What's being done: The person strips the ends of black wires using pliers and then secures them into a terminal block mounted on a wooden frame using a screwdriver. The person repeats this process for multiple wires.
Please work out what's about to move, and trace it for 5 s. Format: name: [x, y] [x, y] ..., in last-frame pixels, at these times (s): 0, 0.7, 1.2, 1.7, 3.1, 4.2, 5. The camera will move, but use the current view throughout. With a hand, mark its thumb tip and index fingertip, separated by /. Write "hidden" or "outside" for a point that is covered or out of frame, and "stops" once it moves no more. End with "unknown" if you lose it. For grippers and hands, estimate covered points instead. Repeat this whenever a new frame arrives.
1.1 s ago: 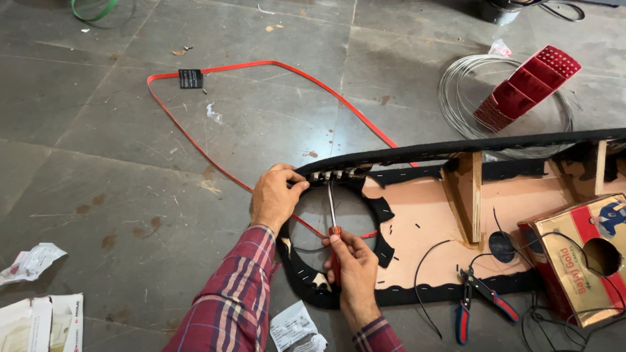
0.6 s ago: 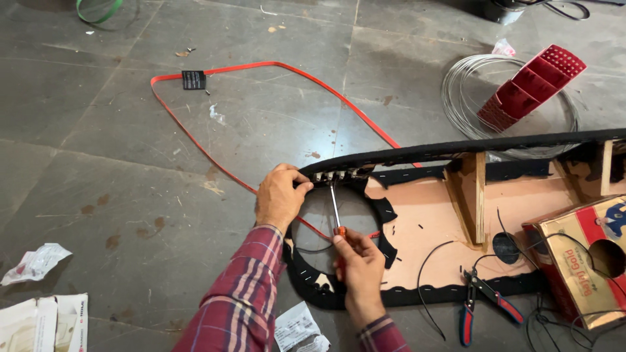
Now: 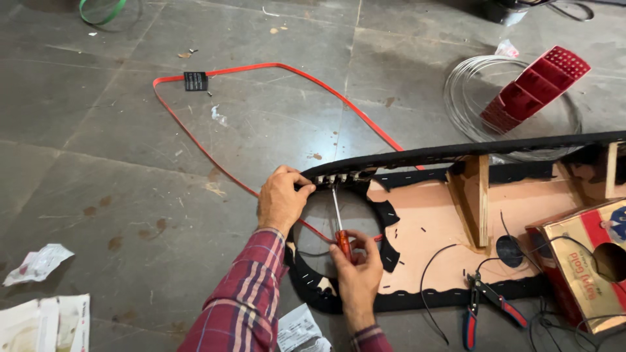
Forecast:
short black wire: hidden hidden hidden [264, 187] [262, 188] [262, 189] [266, 232]

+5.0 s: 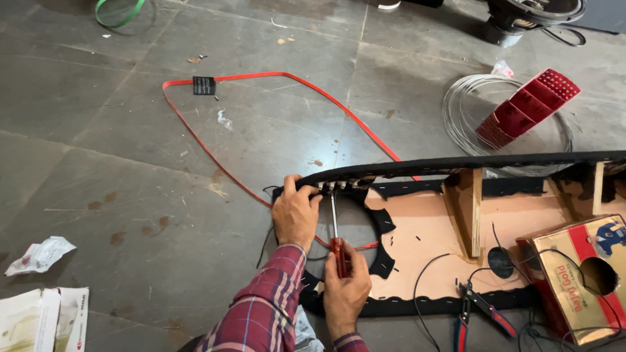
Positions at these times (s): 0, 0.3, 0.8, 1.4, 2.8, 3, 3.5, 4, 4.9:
short black wire: [270, 231] [272, 231] [276, 227] [271, 227] [281, 216] [282, 214] [280, 213] stops
left hand: [319, 195]/[314, 192] [321, 195]/[316, 193] [320, 193]/[316, 191] [321, 193]/[316, 190] [330, 185]/[328, 180] stops

